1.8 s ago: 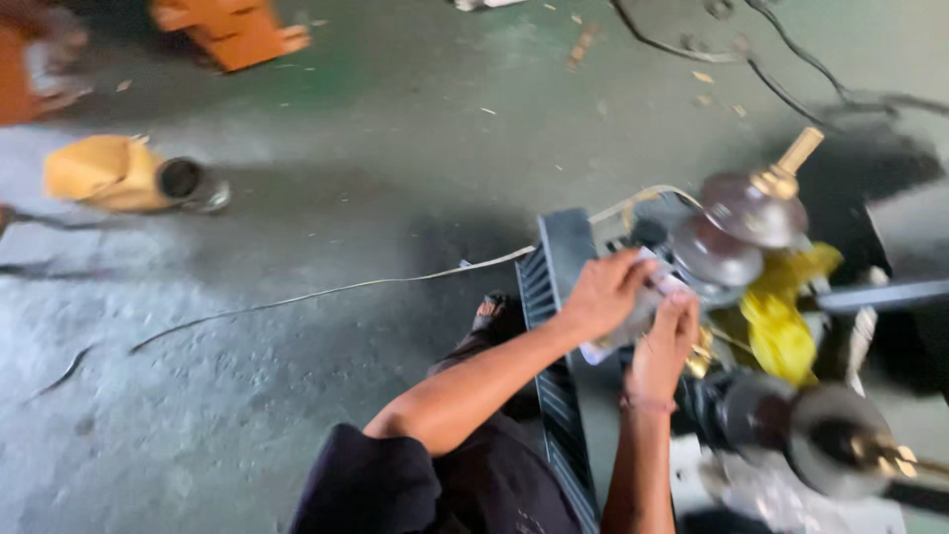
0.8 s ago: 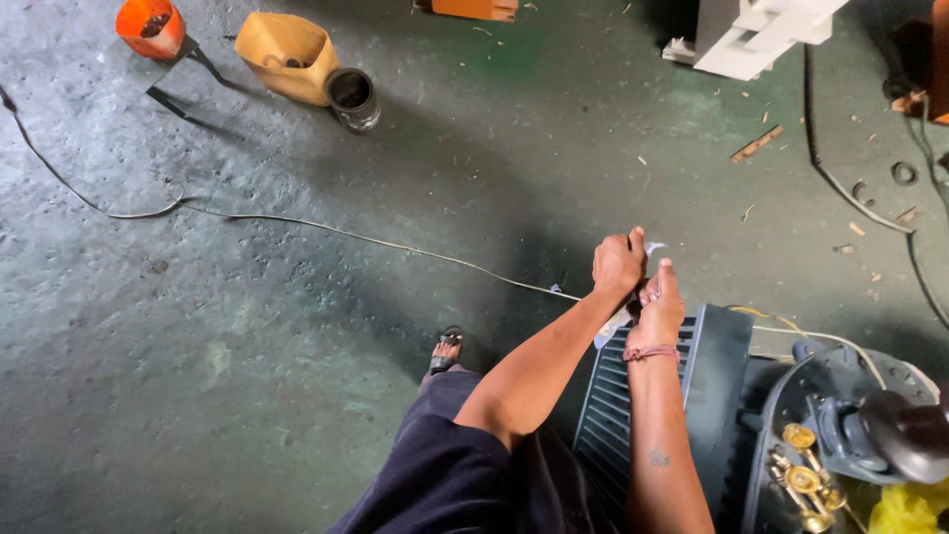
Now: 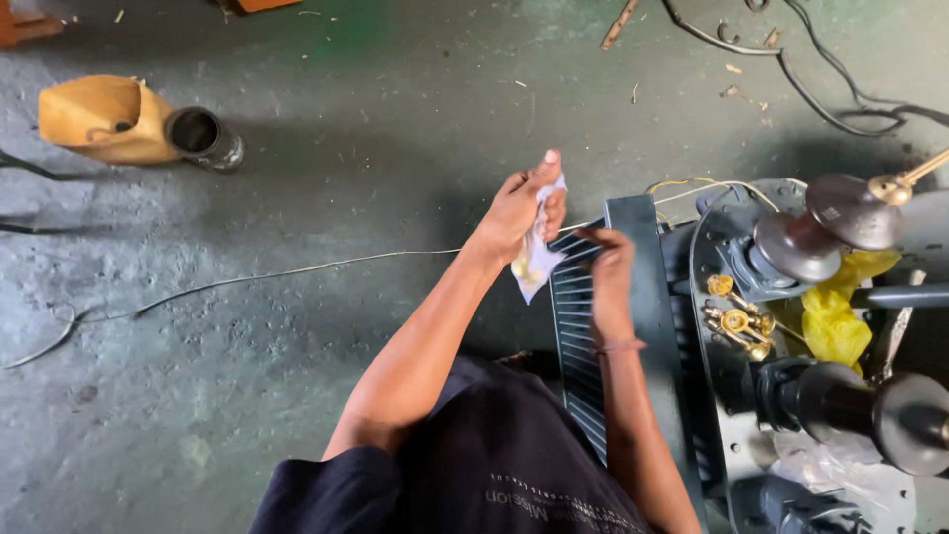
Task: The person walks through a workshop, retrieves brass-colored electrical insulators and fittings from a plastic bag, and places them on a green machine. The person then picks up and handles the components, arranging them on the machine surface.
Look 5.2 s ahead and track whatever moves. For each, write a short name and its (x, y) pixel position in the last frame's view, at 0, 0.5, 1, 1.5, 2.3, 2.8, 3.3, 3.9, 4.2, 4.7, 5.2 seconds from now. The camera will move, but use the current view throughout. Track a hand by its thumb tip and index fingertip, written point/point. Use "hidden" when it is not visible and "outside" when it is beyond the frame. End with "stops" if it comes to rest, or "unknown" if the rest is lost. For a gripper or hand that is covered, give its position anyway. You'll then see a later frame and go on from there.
clear plastic bag: (537, 245) (577, 265) (577, 279) (493, 275) (819, 496) (811, 493) (842, 496) stops
brass terminal stud: hidden (583, 277) (582, 271) (480, 218) (545, 288) (607, 317) (667, 333) (623, 302) (622, 315) (607, 347) (625, 336)
left hand: (559, 155)/(551, 202) (590, 206)/(606, 222) (561, 261)/(585, 229) (456, 181)/(472, 190) (551, 258)/(559, 265) (614, 283)/(626, 293) (670, 295)/(681, 308) (628, 267)/(645, 279) (638, 296)/(647, 287) (630, 305)/(610, 302) (625, 306)/(616, 316)
right hand: (589, 254)/(585, 242) (554, 315)/(559, 291) (560, 309)/(562, 301) (530, 336)/(522, 329) (835, 484)/(807, 509) (841, 500)/(876, 531) (706, 391)/(670, 366) (654, 330)/(597, 330) (637, 330)/(592, 349) (604, 348)/(595, 356) (632, 349)/(610, 359)

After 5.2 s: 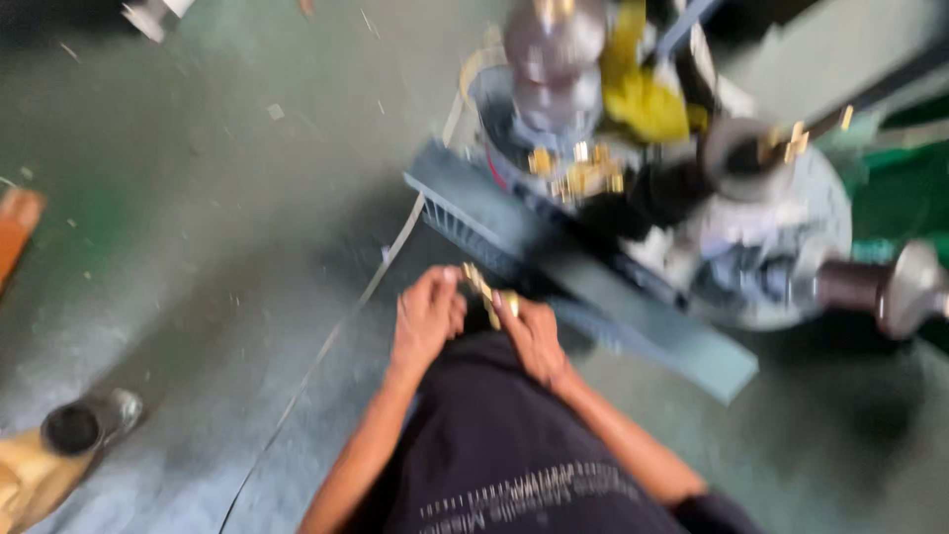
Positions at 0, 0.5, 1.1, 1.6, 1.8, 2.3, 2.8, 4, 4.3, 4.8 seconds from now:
brass terminal stud: (485, 294) (404, 318) (457, 264) (527, 181) (537, 183) (541, 190) (528, 193) (488, 186) (448, 212) (573, 471)
brass terminal stud: (543, 160) (543, 160) (543, 160) (544, 165) (549, 170) (560, 179) (555, 187) (525, 176) (487, 210) (549, 440)
bunch of brass fittings: (589, 177) (589, 177) (589, 177) (594, 173) (596, 174) (603, 169) (608, 173) (574, 176) (537, 210) (583, 470)
left hand: (459, 275)/(467, 281) (402, 282)/(419, 293) (474, 232)/(480, 246) (535, 187)/(529, 168) (544, 182)/(535, 163) (550, 191)/(540, 177) (537, 195)/(527, 184) (522, 177)/(528, 187) (483, 216)/(497, 218) (536, 434)/(556, 435)
right hand: (495, 303)/(495, 317) (487, 298)/(498, 305) (576, 164)/(565, 184) (574, 155)/(590, 169) (577, 154)/(592, 164) (580, 154)/(590, 162) (580, 150)/(590, 163) (558, 154)/(543, 169) (513, 204)/(499, 213) (568, 457)/(579, 450)

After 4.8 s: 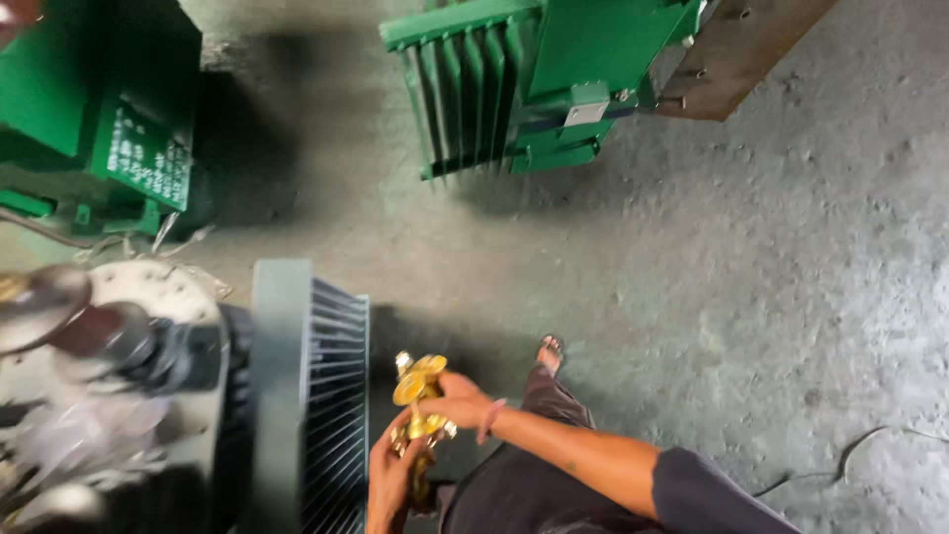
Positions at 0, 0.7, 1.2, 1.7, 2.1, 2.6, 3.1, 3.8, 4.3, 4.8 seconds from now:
brass terminal stud: (425, 398) (617, 8) outside outside outside outside outside outside outside outside
brass terminal stud: (415, 438) outside outside outside stops
bunch of brass fittings: (421, 386) (719, 5) outside outside stops
left hand: (426, 438)/(419, 409) (623, 12)/(619, 6) outside outside outside outside outside outside outside outside
right hand: (418, 410)/(414, 387) (699, 30)/(704, 17) outside outside outside outside outside outside unknown

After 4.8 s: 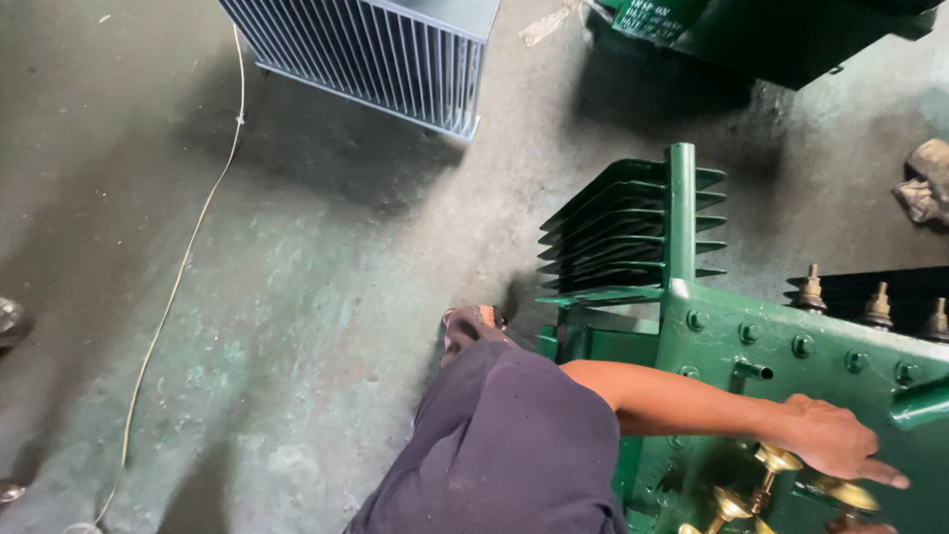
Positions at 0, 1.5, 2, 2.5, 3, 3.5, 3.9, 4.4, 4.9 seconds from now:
brass terminal stud: (845, 495) hidden hidden (825, 490) (762, 493) (799, 507) outside outside (757, 522)
brass terminal stud: (771, 475) (771, 475) (771, 475) (771, 475) (771, 475) (771, 475) (771, 475) (771, 475) (746, 473)
brass bell-shaped cap: hidden hidden hidden hidden (774, 477) (817, 483) (787, 446) (840, 457) (840, 457)

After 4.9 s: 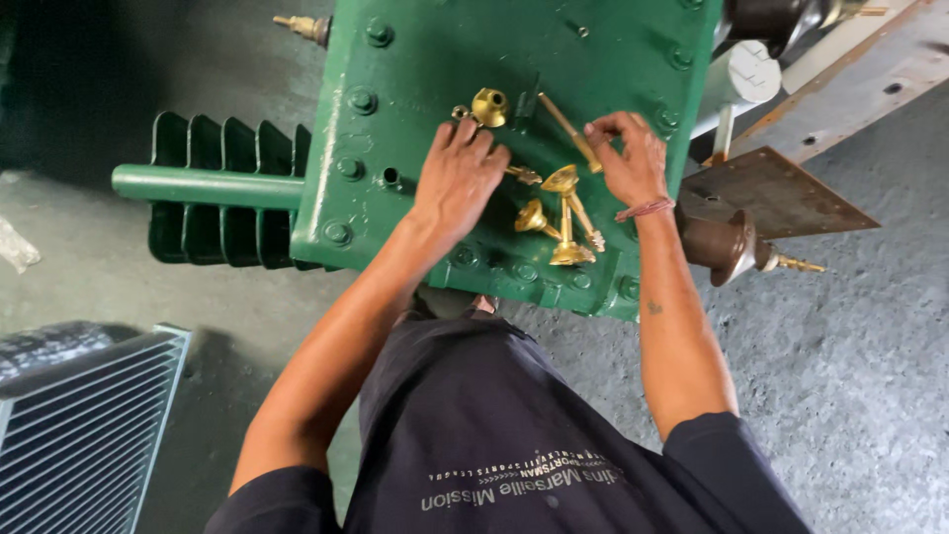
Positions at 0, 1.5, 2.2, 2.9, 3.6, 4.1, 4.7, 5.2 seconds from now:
brass terminal stud: (516, 172) (547, 202) (535, 171) (521, 136) (503, 139) hidden hidden hidden
left hand: (491, 172)/(496, 156) (494, 199)/(495, 179) (512, 96)/(485, 127) (498, 109)/(501, 78) (421, 100)/(471, 78) (496, 95)/(488, 110) (536, 57)/(532, 93) (519, 11)/(521, 50)
right hand: (592, 129)/(601, 132) (543, 182)/(522, 206) (508, 170)/(525, 182) (526, 143)/(523, 173) (505, 165)/(509, 179) (510, 176)/(524, 179) (556, 124)/(563, 113) (523, 60)/(531, 59)

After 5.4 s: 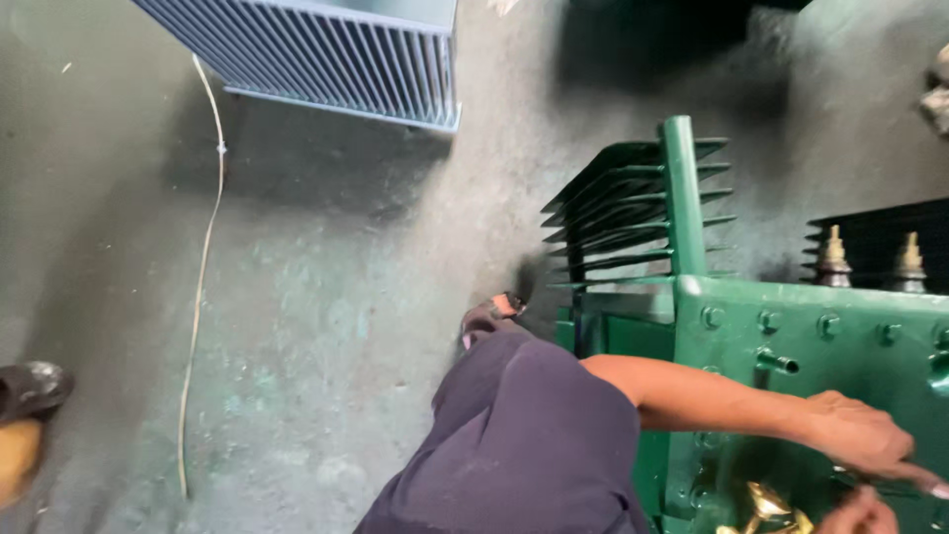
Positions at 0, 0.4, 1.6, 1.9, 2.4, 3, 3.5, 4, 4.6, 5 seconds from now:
brass terminal stud: hidden hidden outside outside (866, 528) (838, 474) (820, 466) (775, 442) (831, 438) outside
brass bell-shaped cap: hidden hidden outside outside (863, 504) (839, 477) (841, 493) (795, 481) (852, 452) hidden
left hand: outside/(879, 481) outside/(881, 486) (825, 437)/(828, 418) outside/(830, 532) (860, 493)/(872, 484) (826, 434)/(816, 433) (812, 425)/(802, 436) (789, 405)/(760, 407) (842, 402)/(821, 411) (852, 514)/(865, 501)
right hand: (841, 461)/(837, 467) (841, 479)/(833, 485) outside outside (881, 516)/(844, 486) (840, 468)/(847, 472) (837, 485)/(855, 492) (794, 472)/(806, 479) (942, 527)/outside outside

